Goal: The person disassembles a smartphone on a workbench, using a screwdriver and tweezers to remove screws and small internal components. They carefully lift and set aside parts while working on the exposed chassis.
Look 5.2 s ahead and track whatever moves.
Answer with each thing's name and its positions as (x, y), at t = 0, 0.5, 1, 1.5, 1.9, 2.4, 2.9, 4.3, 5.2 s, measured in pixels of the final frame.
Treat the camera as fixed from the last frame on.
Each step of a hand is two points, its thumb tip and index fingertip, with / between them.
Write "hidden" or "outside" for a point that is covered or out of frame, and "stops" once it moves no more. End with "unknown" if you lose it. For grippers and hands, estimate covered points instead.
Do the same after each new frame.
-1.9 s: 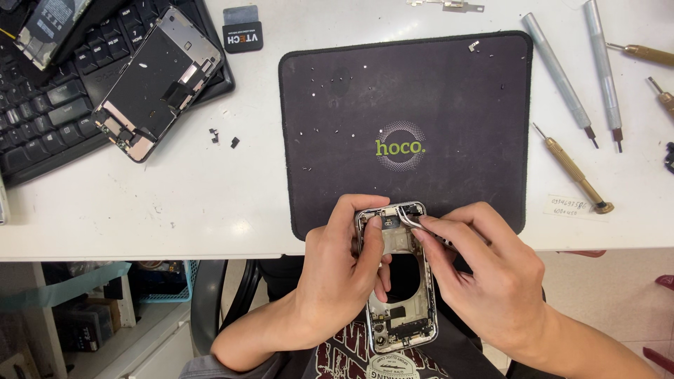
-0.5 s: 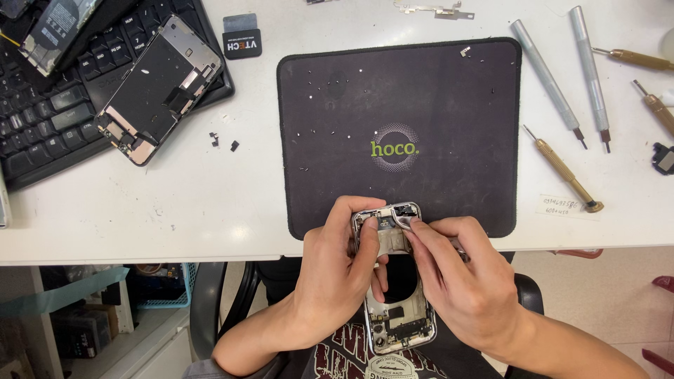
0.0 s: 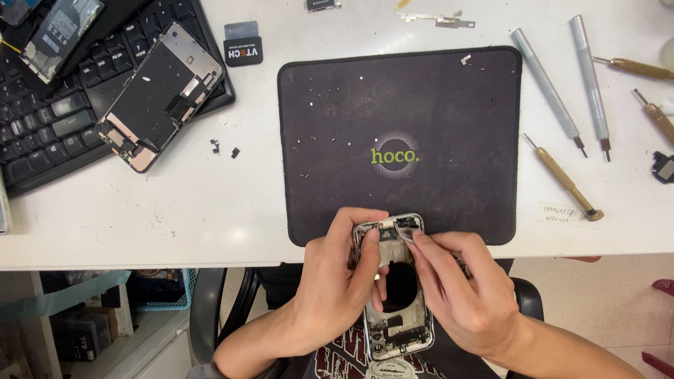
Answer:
open white phone chassis with round cutout: (394, 286) (392, 309) (392, 325) (388, 323) (388, 322) (388, 315) (380, 317) (382, 300) (383, 299)
curved metal tweezers: (420, 241) (430, 294) (434, 303) (431, 301) (430, 299) (462, 319) (531, 341) (494, 353) (499, 350)
left hand: (378, 239)/(383, 222) (375, 284)/(378, 259) (375, 294)/(377, 269) (372, 291)/(377, 267) (374, 292)/(377, 266) (373, 291)/(368, 266) (372, 313)/(361, 297) (382, 315)/(377, 299) (389, 321)/(378, 296)
right hand: (418, 247)/(420, 229) (423, 293)/(428, 280) (426, 315)/(429, 292) (420, 305)/(421, 283) (418, 295)/(421, 279) (444, 315)/(450, 292) (545, 340)/(559, 295) (457, 330)/(452, 310) (458, 325)/(453, 307)

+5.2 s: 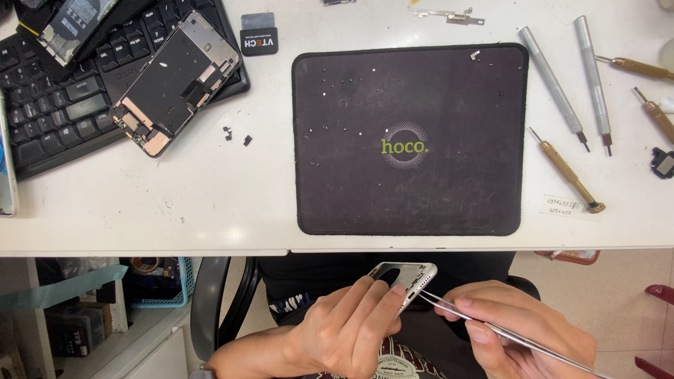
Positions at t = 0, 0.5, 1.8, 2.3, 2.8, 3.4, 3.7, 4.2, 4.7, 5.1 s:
open white phone chassis with round cutout: (394, 284) (393, 285) (393, 285) (393, 285) (394, 285) (394, 285) (391, 314) (380, 273) (387, 245) (387, 242)
curved metal tweezers: (508, 334) (514, 335) (515, 335) (517, 332) (515, 330) (524, 332) (521, 331) (487, 227) (464, 198) (439, 208)
left hand: (400, 305)/(390, 281) (398, 304)/(389, 281) (398, 306)/(388, 279) (399, 307)/(389, 279) (400, 304)/(390, 279) (384, 290)/(383, 275) (376, 277)/(378, 255) (369, 204)/(383, 201) (384, 183)/(385, 178) (385, 182)/(384, 181)
right hand: (467, 311)/(462, 294) (468, 308)/(461, 294) (465, 308)/(459, 295) (469, 305)/(462, 293) (467, 306)/(460, 291) (477, 305)/(468, 291) (478, 310)/(480, 287) (538, 232)/(486, 200) (452, 202)/(447, 171) (422, 202)/(425, 185)

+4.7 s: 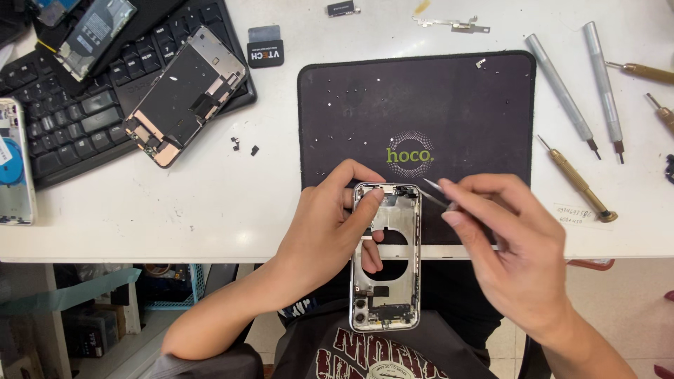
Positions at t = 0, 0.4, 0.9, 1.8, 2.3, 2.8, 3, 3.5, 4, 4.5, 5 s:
open white phone chassis with round cutout: (385, 257) (386, 255) (385, 258) (386, 258) (385, 260) (390, 273) (393, 283) (390, 290) (395, 279) stops
curved metal tweezers: (463, 211) (438, 221) (433, 221) (424, 220) (422, 230) (430, 256) (434, 270) (441, 282) (447, 272) (445, 278) (442, 277)
left hand: (383, 196)/(384, 190) (384, 194)/(383, 192) (384, 196)/(383, 193) (383, 196)/(382, 194) (379, 212)/(380, 201) (380, 242)/(382, 224) (384, 258)/(391, 246) (396, 264)/(385, 260) (398, 248)/(398, 253) (403, 253)/(404, 249) (402, 249)/(394, 264)
right hand: (451, 214)/(446, 183) (421, 214)/(424, 197) (417, 215)/(416, 201) (412, 220)/(410, 202) (413, 231)/(416, 212) (411, 247)/(416, 240) (416, 263)/(422, 257) (413, 273)/(420, 260) (416, 254)/(418, 245) (417, 259)/(427, 262) (412, 264)/(421, 266)

